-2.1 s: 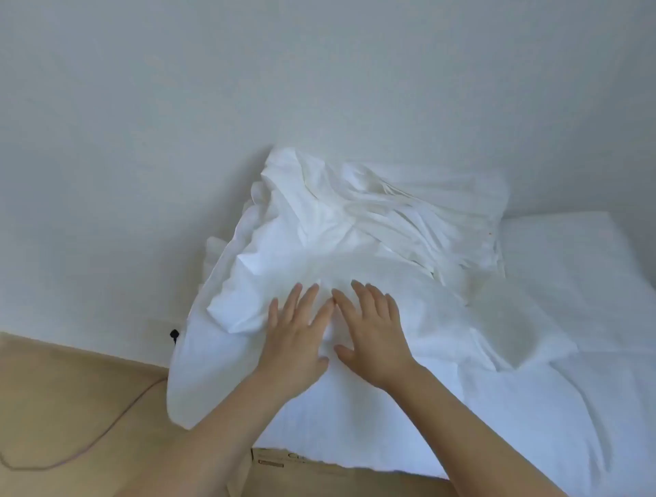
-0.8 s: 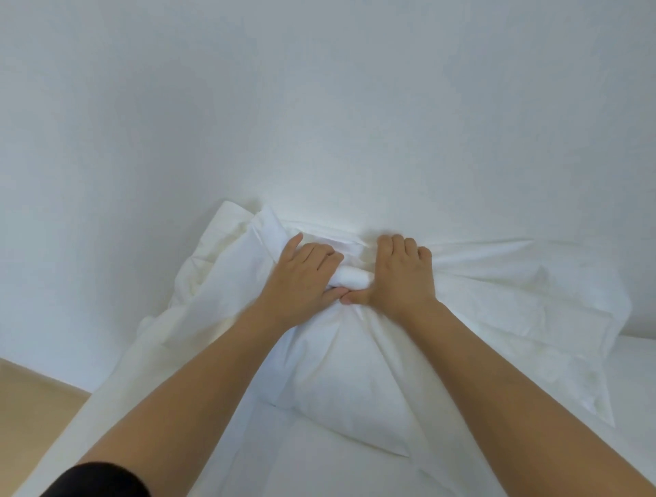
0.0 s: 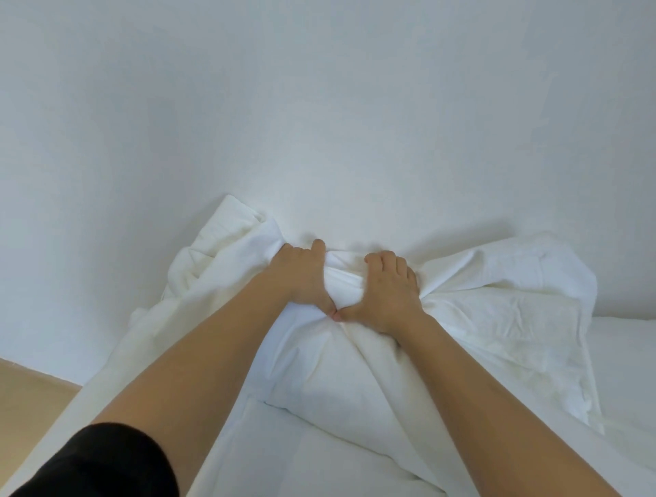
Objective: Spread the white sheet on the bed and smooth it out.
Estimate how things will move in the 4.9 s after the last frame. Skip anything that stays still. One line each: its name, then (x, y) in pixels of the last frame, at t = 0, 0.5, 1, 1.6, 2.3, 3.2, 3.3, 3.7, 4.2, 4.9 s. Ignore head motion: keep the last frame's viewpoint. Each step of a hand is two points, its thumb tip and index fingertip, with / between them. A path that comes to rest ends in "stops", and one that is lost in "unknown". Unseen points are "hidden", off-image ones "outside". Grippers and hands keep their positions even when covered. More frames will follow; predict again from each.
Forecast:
white bed sheet: (359, 338) (349, 367) outside hidden hidden hidden hidden hidden hidden hidden
left hand: (341, 314)/(324, 254) (327, 313)/(305, 296) (129, 324)/(86, 242) unknown
right hand: (331, 312)/(366, 260) (320, 316)/(347, 290) (96, 341)/(190, 308) unknown

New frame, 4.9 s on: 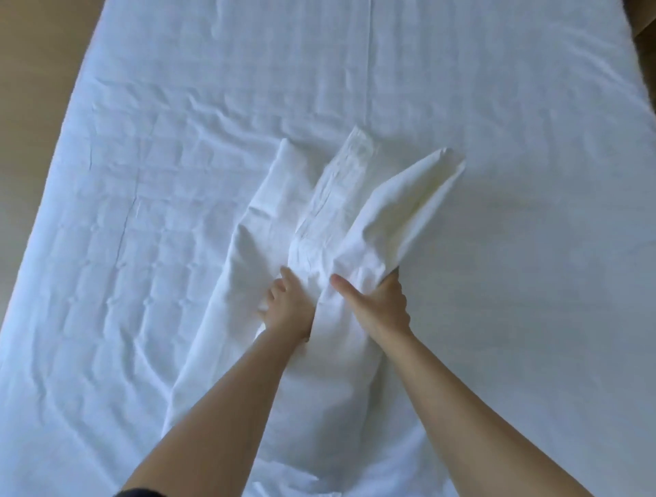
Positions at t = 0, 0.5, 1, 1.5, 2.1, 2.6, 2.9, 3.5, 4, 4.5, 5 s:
white bed sheet: (323, 328) (302, 308) (166, 314) (142, 309) (252, 276) (271, 296) (284, 292) (292, 292) (280, 292) (266, 294) (258, 304)
left hand: (317, 288)/(280, 266) (251, 271)/(235, 273) outside outside/(57, 273) (488, 339)/(450, 236) (454, 342)/(440, 328) (533, 301)/(537, 309) (510, 351)/(467, 326) (485, 374)/(434, 318) (506, 401)/(398, 340) (357, 248)/(363, 253)
right hand: (331, 273)/(388, 261) (302, 268)/(302, 256) outside/(8, 294) (27, 287)/(31, 279) (500, 228)/(495, 225) (471, 324)/(465, 316) (535, 281)/(528, 293) (521, 343)/(505, 343) (501, 362)/(523, 330) (471, 319)/(463, 312) (404, 208)/(451, 148)

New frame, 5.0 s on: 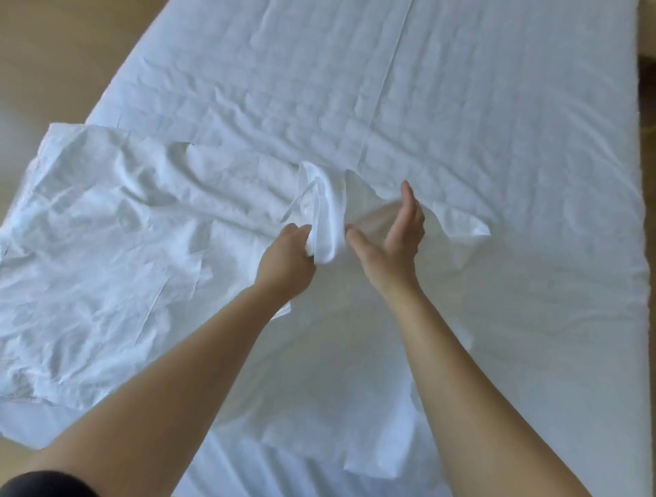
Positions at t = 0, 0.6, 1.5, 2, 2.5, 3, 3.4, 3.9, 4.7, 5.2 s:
white bed sheet: (226, 287) (282, 231) (319, 208) (279, 238) (279, 238) (256, 248) (254, 254) (268, 243) (349, 275) (444, 300)
left hand: (306, 250)/(307, 254) (300, 165)/(287, 127) (338, 187)/(336, 170) (280, 295)/(276, 271) (127, 326)/(94, 314) (47, 352)/(16, 341) (39, 399)/(14, 370) (23, 324)/(66, 302) outside (627, 376)/(653, 376)
right hand: (345, 222)/(402, 182) (377, 88)/(384, 95) (370, 173)/(379, 161) (284, 315)/(299, 283) (169, 329)/(174, 293) (132, 346)/(132, 336) (111, 396)/(124, 374) (162, 287)/(141, 289) (585, 366)/(587, 382) outside

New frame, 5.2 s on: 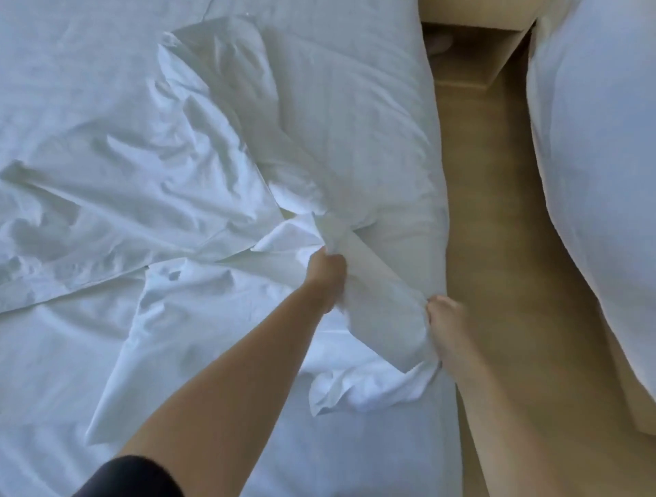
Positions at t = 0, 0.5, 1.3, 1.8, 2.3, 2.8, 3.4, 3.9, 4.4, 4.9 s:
white bed sheet: (200, 246) (278, 251) (211, 250) (57, 243) outside outside outside outside outside outside
left hand: (339, 268)/(351, 261) (446, 326)/(443, 302) (159, 279)/(159, 242) (22, 216)/(23, 227) outside outside outside outside outside outside
right hand: (430, 312)/(434, 313) (501, 332)/(501, 340) (225, 294)/(238, 272) (75, 213)/(130, 245) outside outside outside outside outside outside

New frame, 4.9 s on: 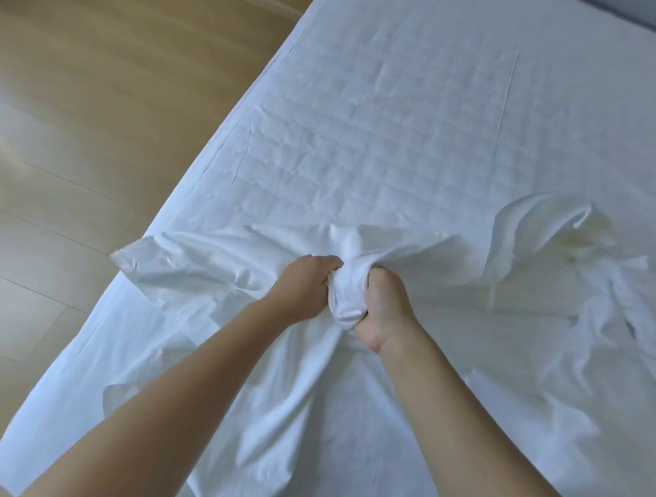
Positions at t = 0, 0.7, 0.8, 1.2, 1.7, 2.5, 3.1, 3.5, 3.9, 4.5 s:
white bed sheet: (400, 338) (451, 396) (453, 394) (472, 406) (487, 421) (479, 412) (499, 413) (519, 421) (491, 409) (499, 385)
left hand: (331, 279)/(342, 280) (400, 396)/(377, 397) (400, 411)/(384, 419) (414, 314)/(380, 283) (437, 342)/(435, 348) (462, 361)/(453, 355) (473, 354)/(470, 352) (453, 284)/(471, 292) (459, 364)/(462, 308) (437, 241)/(418, 235)
right hand: (356, 268)/(344, 262) (443, 311)/(460, 322) (452, 327)/(491, 348) (492, 332)/(480, 308) (493, 339)/(497, 347) (512, 385)/(501, 372) (539, 393)/(525, 388) (584, 428)/(575, 436) (507, 395)/(534, 372) (603, 405)/(607, 400)

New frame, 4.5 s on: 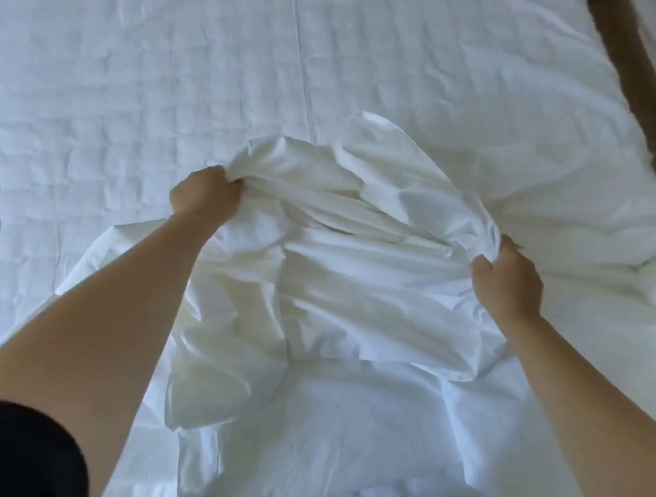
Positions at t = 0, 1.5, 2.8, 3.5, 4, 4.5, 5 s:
white bed sheet: (354, 302) (323, 311) (156, 316) (196, 314) (216, 331) (246, 330) (268, 377)
left hand: (232, 177)/(217, 181) (274, 256)/(271, 240) (59, 364)/(78, 330) (156, 424)/(154, 351) outside/(54, 493) (256, 428)/(251, 383) outside/(308, 417)
right hand: (482, 257)/(490, 247) (406, 294)/(385, 285) (229, 237)/(207, 217) (322, 338)/(277, 295) (435, 371)/(421, 366) (307, 363)/(296, 348) (435, 461)/(440, 397)

